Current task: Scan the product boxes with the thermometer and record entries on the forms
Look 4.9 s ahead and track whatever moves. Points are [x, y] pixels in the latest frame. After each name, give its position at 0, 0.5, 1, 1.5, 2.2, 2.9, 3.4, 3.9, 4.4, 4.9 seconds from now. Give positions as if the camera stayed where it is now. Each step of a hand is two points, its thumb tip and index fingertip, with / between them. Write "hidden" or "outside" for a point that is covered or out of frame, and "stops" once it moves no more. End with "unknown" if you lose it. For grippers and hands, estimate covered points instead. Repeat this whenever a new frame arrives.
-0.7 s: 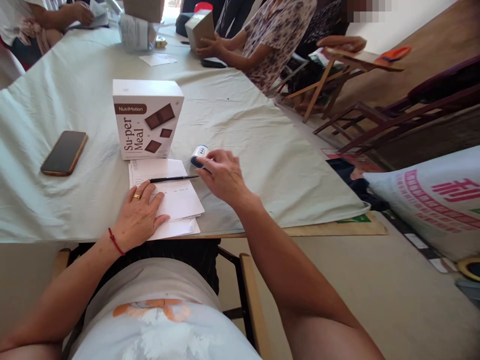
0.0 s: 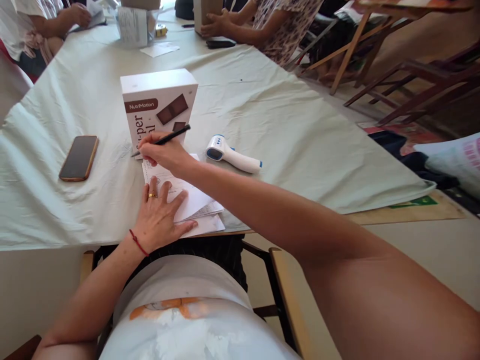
black pen: [163, 140] [180, 157] [174, 159] [175, 159] [174, 159] [175, 159] [175, 160] [176, 158] [176, 158] [182, 185]
left hand: [193, 223]/[183, 194] [191, 214]/[174, 186] [187, 213]/[172, 186] stops
right hand: [139, 148]/[140, 148] [162, 164]/[162, 164] [159, 166]/[160, 167] [159, 166]/[162, 166] [160, 165]/[161, 166] [161, 165]/[162, 166] [161, 165]/[163, 166] [163, 164]/[164, 165] [163, 164]/[164, 165] [204, 178]/[198, 181]

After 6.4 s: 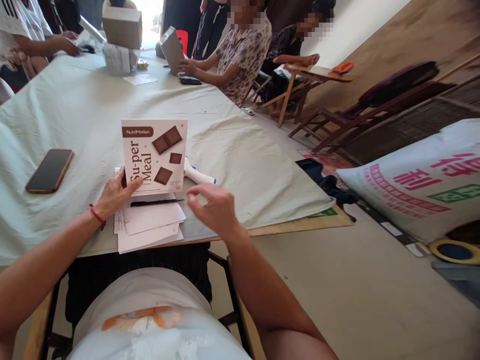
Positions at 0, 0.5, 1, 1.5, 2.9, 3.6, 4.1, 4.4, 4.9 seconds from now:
white and blue infrared thermometer: [197, 176] [199, 161] [171, 201] [170, 201] [168, 223] [172, 187] stops
black pen: [156, 202] [156, 202] [156, 202] [156, 202] [156, 202] [156, 202] [147, 202] [138, 196] [108, 169]
white Super Meal product box: [154, 157] [153, 160] [153, 159] [154, 159] [154, 159] [129, 133] [130, 138] stops
left hand: [144, 177]/[139, 172] [142, 179]/[138, 173] [141, 178]/[138, 174] [142, 178]/[139, 174] [145, 179]/[140, 170] [127, 161]/[113, 149] [118, 167]/[104, 155] [134, 222]/[135, 204] [136, 224]/[135, 205]
right hand: [187, 192]/[183, 190] [191, 168]/[195, 165] [164, 204]/[163, 205] [162, 203]/[162, 204] [154, 237]/[158, 223] [173, 197]/[170, 195] [169, 204]/[168, 206] [172, 193]/[174, 196] [123, 178]/[122, 177]

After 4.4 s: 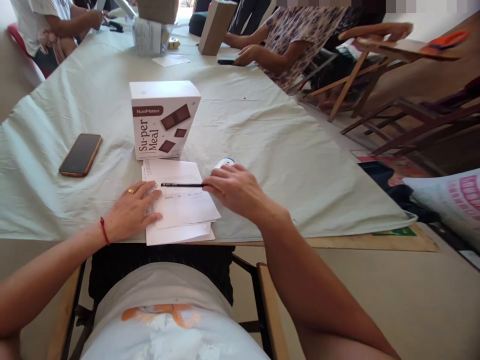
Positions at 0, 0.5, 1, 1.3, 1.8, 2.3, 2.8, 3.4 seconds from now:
black pen: [185, 185] [159, 152] [163, 166] [161, 166] [165, 166] [166, 166] [170, 166] [171, 165]
right hand: [202, 185]/[203, 189] [150, 165]/[150, 163] [157, 172]/[157, 174] stops

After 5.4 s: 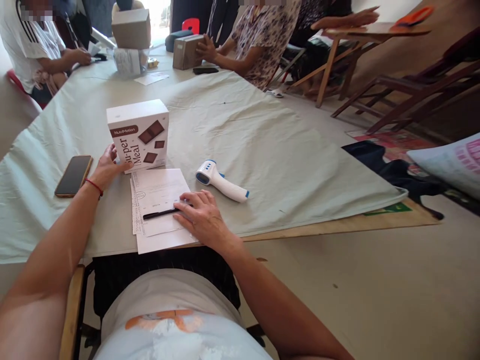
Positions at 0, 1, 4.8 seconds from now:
white and blue infrared thermometer: [220, 182] [220, 182] [180, 234]
white Super Meal product box: [139, 137] [169, 155] hidden
left hand: [134, 164]/[122, 143] [160, 181]/[151, 168] unknown
right hand: [175, 213]/[173, 207] [174, 211]/[174, 205] [164, 260]/[169, 239]

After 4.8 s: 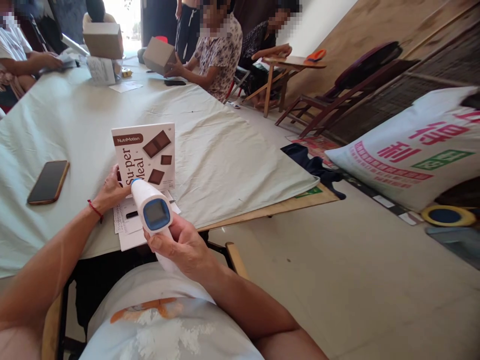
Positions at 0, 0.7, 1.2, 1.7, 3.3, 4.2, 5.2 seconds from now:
white and blue infrared thermometer: [156, 220] [194, 185] [194, 191] stops
black pen: [133, 214] [133, 214] [133, 214] [133, 214] [145, 176] [138, 181] [139, 181]
white Super Meal product box: hidden [140, 157] [123, 148] [114, 146] stops
right hand: [144, 244]/[149, 231] [191, 194]/[194, 182] [161, 209]/[158, 208] [161, 210]/[160, 210] [130, 182]/[133, 183] [126, 189]/[130, 190] [127, 188]/[130, 190]

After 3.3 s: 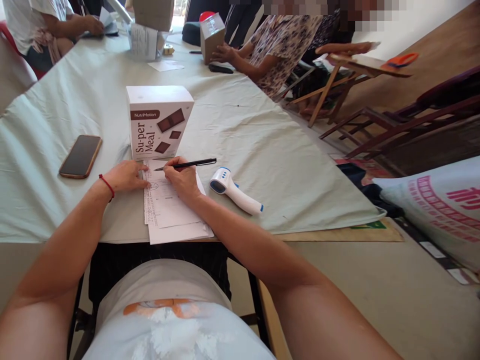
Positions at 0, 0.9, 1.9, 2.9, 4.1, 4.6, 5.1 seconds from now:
black pen: [187, 164] [176, 168] [176, 168] [178, 168] [178, 168] [178, 173] [184, 209]
left hand: [151, 186]/[148, 171] [149, 185]/[149, 171] [150, 185]/[148, 171] [150, 185]/[148, 172] [151, 185]/[149, 173] [150, 185]/[148, 172] [144, 174]/[134, 166]
right hand: [162, 168]/[164, 170] [156, 174]/[160, 177] [157, 174]/[160, 176] [158, 174]/[161, 175] [159, 175]/[163, 176] [170, 176]/[166, 174] [195, 209]/[187, 202]

